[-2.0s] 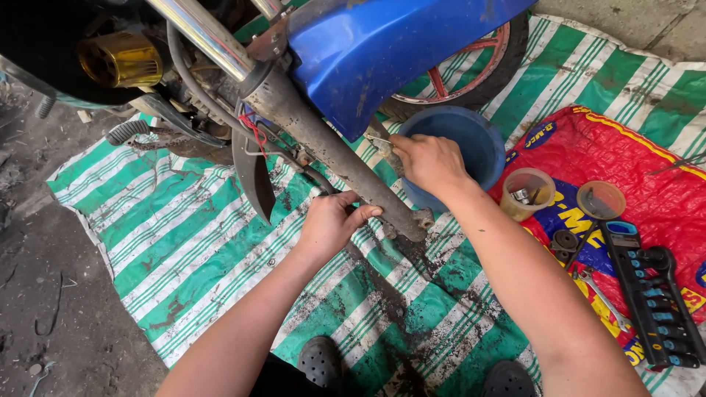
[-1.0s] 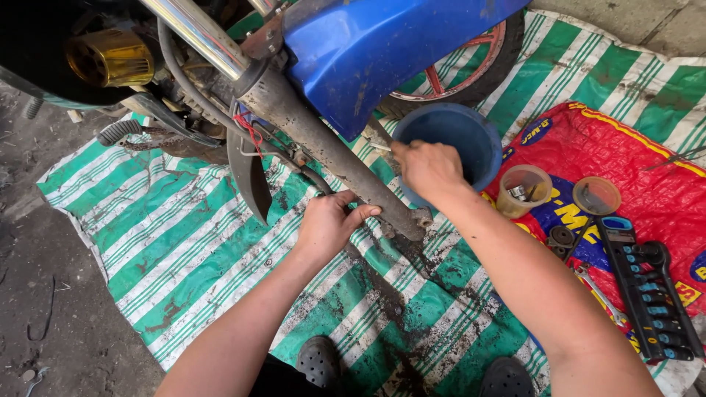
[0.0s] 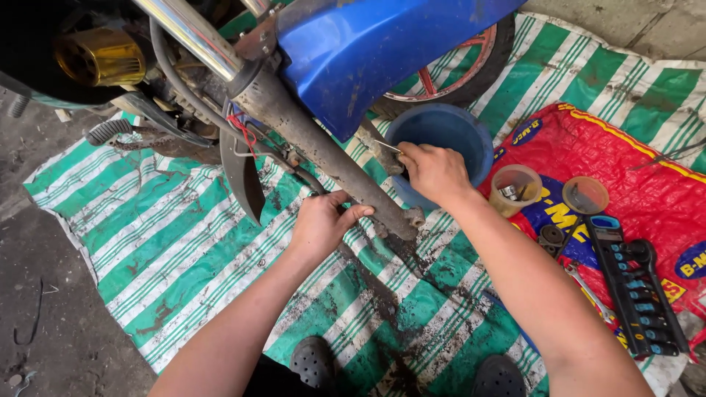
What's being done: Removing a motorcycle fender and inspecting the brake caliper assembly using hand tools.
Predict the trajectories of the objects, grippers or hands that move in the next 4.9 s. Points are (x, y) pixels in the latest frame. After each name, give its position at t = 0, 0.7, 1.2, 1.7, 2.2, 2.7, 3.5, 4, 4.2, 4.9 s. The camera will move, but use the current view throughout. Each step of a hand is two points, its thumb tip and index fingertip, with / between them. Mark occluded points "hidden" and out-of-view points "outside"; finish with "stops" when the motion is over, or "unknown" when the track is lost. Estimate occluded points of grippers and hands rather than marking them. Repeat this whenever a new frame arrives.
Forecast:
screwdriver with yellow handle: (393, 149) (382, 154) (381, 156) (387, 151) (393, 155) (380, 146) (395, 167) (369, 136) (376, 144) (384, 152)
right hand: (402, 154)/(397, 147) (391, 155)/(387, 149) (395, 159)/(388, 152) (400, 156)/(393, 149) (408, 164)/(403, 162) (395, 150)/(385, 144) (405, 168)/(406, 165) (387, 137)/(376, 137) (392, 144)/(382, 143) (400, 151)/(389, 150)

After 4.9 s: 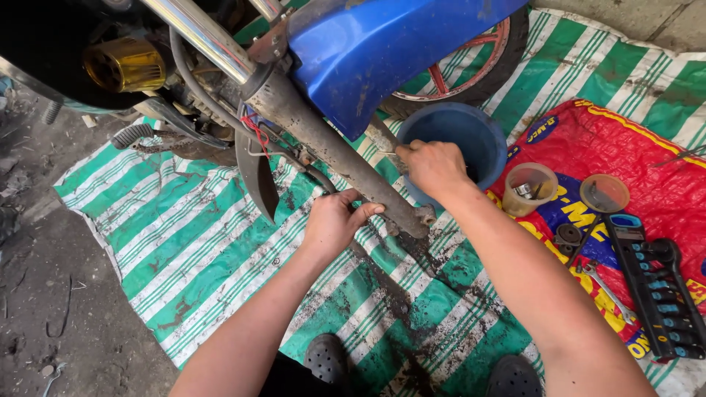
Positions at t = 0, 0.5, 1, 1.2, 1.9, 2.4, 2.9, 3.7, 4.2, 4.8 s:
screwdriver with yellow handle: (392, 154) (388, 149) (388, 148) (400, 161) (375, 165) (368, 136) (369, 142) (378, 129) (379, 133) (348, 106)
left hand: (383, 208)/(361, 218) (383, 208)/(363, 215) (382, 207)/(365, 212) (383, 206)/(364, 213) (390, 204)/(368, 179) (389, 194)/(383, 190) (385, 195)/(383, 193) (388, 196)/(387, 194) stops
right hand: (408, 153)/(397, 152) (398, 151)/(393, 151) (400, 152)/(397, 152) (410, 166)/(411, 170) (387, 176)/(386, 178) (378, 151)/(388, 166) (376, 153)/(398, 166) (384, 149)/(413, 155) (386, 152)/(415, 159) (352, 112)/(383, 114)

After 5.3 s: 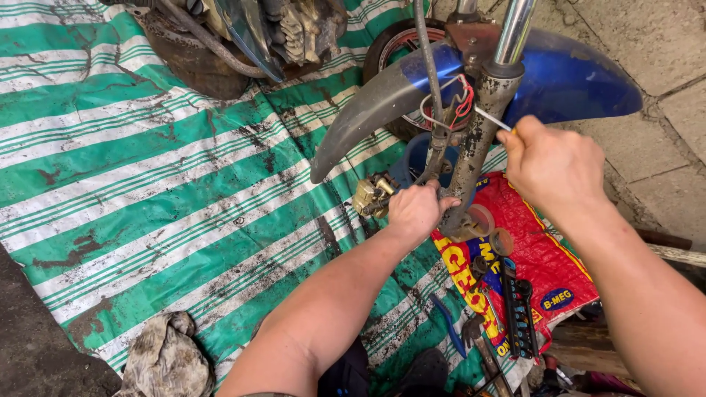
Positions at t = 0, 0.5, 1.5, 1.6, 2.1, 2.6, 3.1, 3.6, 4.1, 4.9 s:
screwdriver with yellow handle: (499, 122) (512, 111) (487, 157) (482, 165) (500, 165) (482, 177) (488, 171) (492, 166) (482, 176) (481, 173)
right hand: (512, 130)/(531, 144) (521, 118)/(537, 136) (496, 169)/(504, 188) (492, 176)/(502, 195) (508, 177)/(513, 198) (491, 183)/(501, 201) (500, 178)/(510, 196) (495, 179)/(507, 198) (494, 182)/(508, 200) (489, 183)/(504, 202)

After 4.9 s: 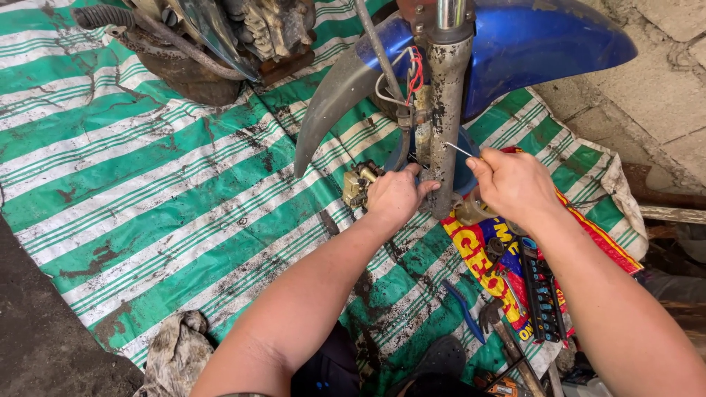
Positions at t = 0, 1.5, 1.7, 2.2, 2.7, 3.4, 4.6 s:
screwdriver with yellow handle: (463, 152) (466, 152) (463, 154) (469, 152) (465, 156) (467, 153) (462, 176)
left hand: (438, 183)/(420, 173) (438, 184)/(420, 176) (437, 184)/(419, 175) (437, 184)/(419, 175) (436, 184)/(418, 176) (437, 184)/(418, 175) (428, 195)/(419, 168)
right hand: (472, 162)/(492, 180) (474, 162)/(493, 181) (475, 162)/(493, 184) (477, 167)/(495, 187) (473, 164)/(492, 186) (477, 163)/(493, 187) (469, 186)/(482, 203)

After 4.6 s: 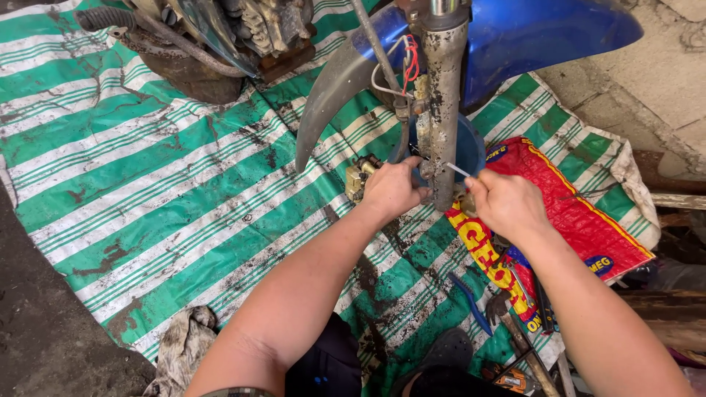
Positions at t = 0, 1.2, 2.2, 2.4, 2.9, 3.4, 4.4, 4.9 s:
screwdriver with yellow handle: (462, 172) (457, 178) (457, 180) (462, 178) (456, 184) (449, 184) (454, 183) (455, 189)
left hand: (428, 192)/(419, 164) (443, 187)/(415, 165) (442, 189)/(417, 166) (442, 188)/(416, 165) (435, 194)/(414, 164) (430, 197)/(414, 165) (432, 196)/(419, 165) (424, 197)/(420, 165)
right hand: (470, 182)/(483, 199) (465, 187)/(479, 204) (464, 190)/(476, 204) (467, 190)/(478, 203) (464, 189)/(477, 204) (459, 187)/(468, 201) (461, 190)/(472, 205) (463, 196)/(476, 206)

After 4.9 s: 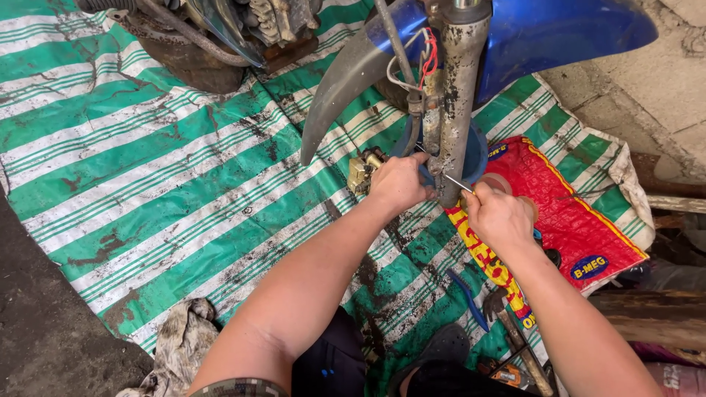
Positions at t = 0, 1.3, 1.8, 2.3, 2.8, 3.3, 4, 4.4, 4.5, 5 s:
screwdriver with yellow handle: (462, 185) (459, 181) (456, 189) (447, 199) (454, 201) (457, 198) (459, 194) (458, 194) (458, 198) (460, 193)
right hand: (471, 193)/(483, 203) (472, 191)/(482, 195) (463, 196)/(475, 203) (446, 205)/(457, 216) (453, 206)/(465, 217) (459, 207)/(470, 220) (461, 206)/(469, 222) (461, 205)/(470, 221) (461, 206)/(469, 221) (462, 198)/(473, 209)

